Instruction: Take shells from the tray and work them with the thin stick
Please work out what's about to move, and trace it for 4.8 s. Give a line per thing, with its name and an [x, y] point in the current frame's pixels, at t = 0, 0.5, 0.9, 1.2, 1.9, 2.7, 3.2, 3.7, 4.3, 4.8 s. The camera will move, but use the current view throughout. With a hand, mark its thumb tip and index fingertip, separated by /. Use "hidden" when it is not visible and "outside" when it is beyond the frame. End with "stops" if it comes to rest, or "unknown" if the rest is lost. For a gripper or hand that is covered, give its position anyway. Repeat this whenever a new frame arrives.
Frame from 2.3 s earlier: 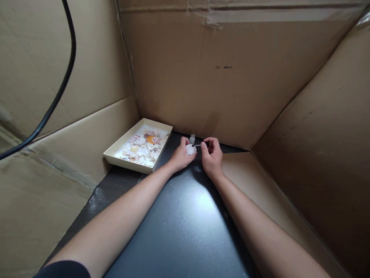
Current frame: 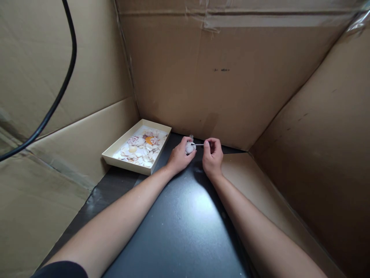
thin white stick: [199, 144] [200, 143] [200, 145] [199, 143] [198, 146] [197, 147] [197, 146] [197, 147] [208, 142] [203, 144]
large white shell: [190, 148] [189, 146] [190, 146] [189, 146] [190, 147] [189, 149] [190, 150] [191, 150] [197, 151] [149, 142]
left hand: [195, 151]/[192, 142] [194, 150]/[190, 141] [194, 150]/[191, 141] [194, 150]/[191, 142] [193, 151]/[194, 142] [193, 153]/[194, 144] [194, 154]/[194, 145] [194, 153]/[194, 145] [200, 154]/[198, 147] [150, 144]/[152, 136]
right hand: [206, 141]/[206, 142] [208, 141]/[206, 142] [207, 142]/[208, 141] [206, 143]/[207, 141] [202, 144]/[201, 144] [200, 145]/[200, 145] [201, 145]/[202, 144] [201, 145]/[202, 145] [214, 143]/[210, 143] [210, 143]/[206, 145]

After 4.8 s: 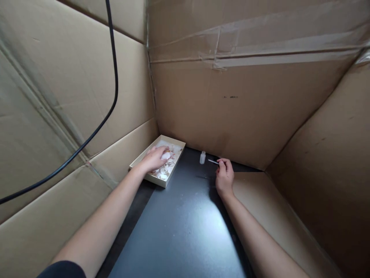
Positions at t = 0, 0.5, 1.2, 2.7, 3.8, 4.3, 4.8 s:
thin white stick: [214, 161] [213, 163] [212, 162] [206, 168] [207, 170] stops
small white shell: hidden hidden [188, 162] [197, 170] stops
left hand: [167, 158]/[169, 150] [166, 172]/[170, 170] [190, 162]/[186, 161] [198, 172]/[202, 170] [202, 174]/[201, 171] stops
right hand: [221, 161]/[218, 162] [220, 161]/[216, 163] [220, 161]/[216, 163] [211, 167]/[212, 165] [211, 169]/[213, 167] stops

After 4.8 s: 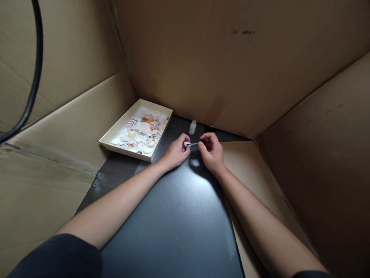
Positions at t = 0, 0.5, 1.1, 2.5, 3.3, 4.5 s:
right hand: [201, 143]/[202, 140] [201, 143]/[203, 140] [201, 143]/[202, 141] [199, 144]/[199, 142] [201, 143]/[198, 147] [199, 143]/[197, 147]

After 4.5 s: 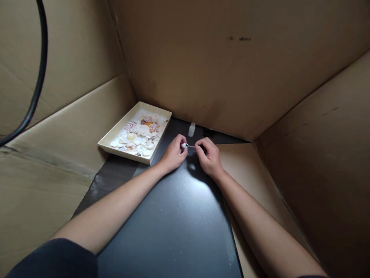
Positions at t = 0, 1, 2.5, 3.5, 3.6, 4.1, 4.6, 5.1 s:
thin white stick: [192, 146] [191, 146] [198, 139] stops
small white shell: [184, 145] [185, 146] [157, 132] hidden hidden hidden hidden hidden
left hand: [187, 149]/[186, 145] [187, 150]/[187, 145] [161, 135]/[160, 132] unknown
right hand: [198, 145]/[196, 150] [196, 146]/[193, 147] [204, 140]/[203, 142] stops

